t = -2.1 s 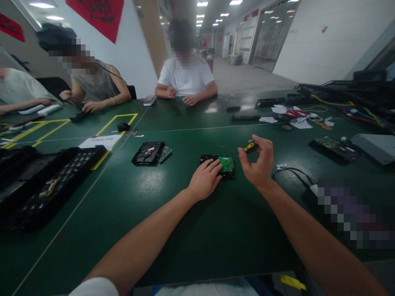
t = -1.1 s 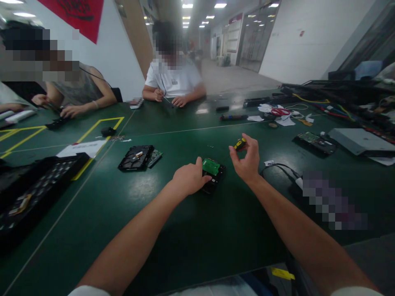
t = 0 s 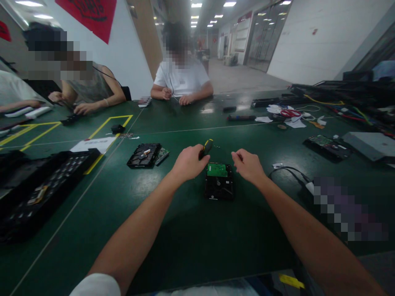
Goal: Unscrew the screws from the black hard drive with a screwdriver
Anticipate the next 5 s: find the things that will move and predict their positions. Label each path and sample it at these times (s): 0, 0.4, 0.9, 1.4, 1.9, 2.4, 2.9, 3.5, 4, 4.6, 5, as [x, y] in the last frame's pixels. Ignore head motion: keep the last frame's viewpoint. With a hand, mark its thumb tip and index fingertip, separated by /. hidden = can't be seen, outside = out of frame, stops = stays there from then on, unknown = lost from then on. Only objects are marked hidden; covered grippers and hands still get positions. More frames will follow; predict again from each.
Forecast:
black hard drive with green circuit board: [219, 181] [219, 182] [219, 175] [213, 173] [209, 176] stops
yellow and black screwdriver: [204, 151] [204, 165] [202, 162] [194, 154] [196, 141] [198, 146] [200, 146] [201, 147] stops
left hand: [209, 157]/[204, 158] [210, 168]/[208, 169] [209, 164]/[207, 167] [198, 158]/[196, 162] [200, 144]/[197, 133] [202, 148]/[201, 129] [202, 149]/[203, 129] [204, 151]/[207, 131] [205, 151]/[210, 132] [206, 151]/[212, 136] [205, 150]/[210, 134]
right hand: [232, 153]/[233, 160] [229, 159]/[230, 165] [223, 159]/[222, 155] [209, 193]/[210, 166] [213, 195]/[206, 172] stops

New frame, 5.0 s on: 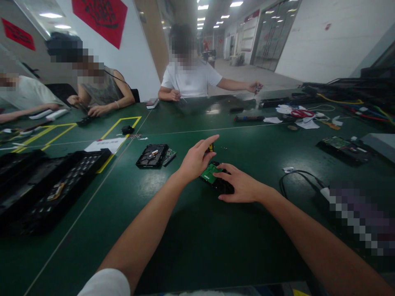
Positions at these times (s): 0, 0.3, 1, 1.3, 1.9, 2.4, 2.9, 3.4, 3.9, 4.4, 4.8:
left hand: [213, 152]/[219, 135] [214, 152]/[219, 135] [214, 153]/[220, 136] [215, 153]/[221, 134] [217, 154]/[218, 138] [217, 155]/[217, 138] [214, 154]/[218, 136] [217, 151]/[217, 136] [215, 148]/[218, 137] [222, 142]/[214, 141] [230, 147]/[218, 145]

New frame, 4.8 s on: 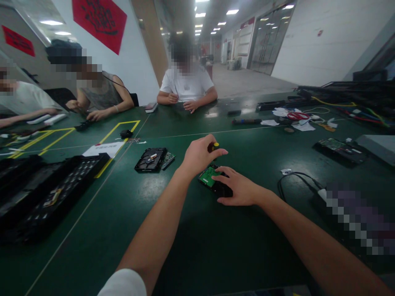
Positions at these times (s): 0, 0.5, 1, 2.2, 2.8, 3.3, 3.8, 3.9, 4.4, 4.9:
left hand: [228, 151]/[216, 148] [225, 149]/[220, 151] [217, 138]/[223, 143] [219, 144]/[223, 142] [222, 146]/[215, 145] [218, 141]/[222, 146] [216, 142]/[219, 147] [215, 142]/[218, 147] [218, 141]/[218, 146] [216, 140]/[219, 143]

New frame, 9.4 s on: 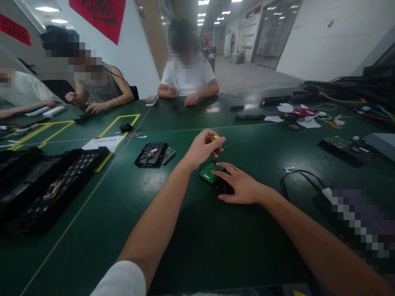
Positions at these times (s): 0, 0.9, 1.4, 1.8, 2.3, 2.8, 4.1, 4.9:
left hand: [226, 138]/[221, 137] [222, 134]/[217, 136] [219, 134]/[223, 136] [225, 137]/[218, 137] [225, 137]/[220, 138] [218, 137]/[222, 137] [224, 140]/[225, 139] [218, 134]/[222, 137]

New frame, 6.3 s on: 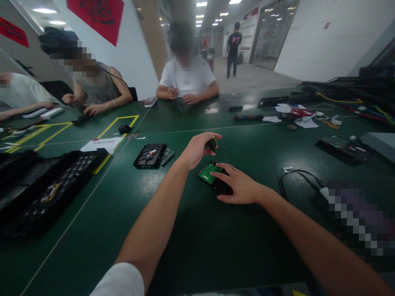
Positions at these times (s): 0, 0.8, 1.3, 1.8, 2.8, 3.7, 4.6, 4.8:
left hand: [215, 134]/[222, 138] [217, 133]/[221, 137] [219, 136]/[217, 139] [217, 134]/[218, 138] [216, 134]/[221, 139] [218, 137]/[220, 141] [217, 136]/[221, 138] [222, 138]/[224, 139]

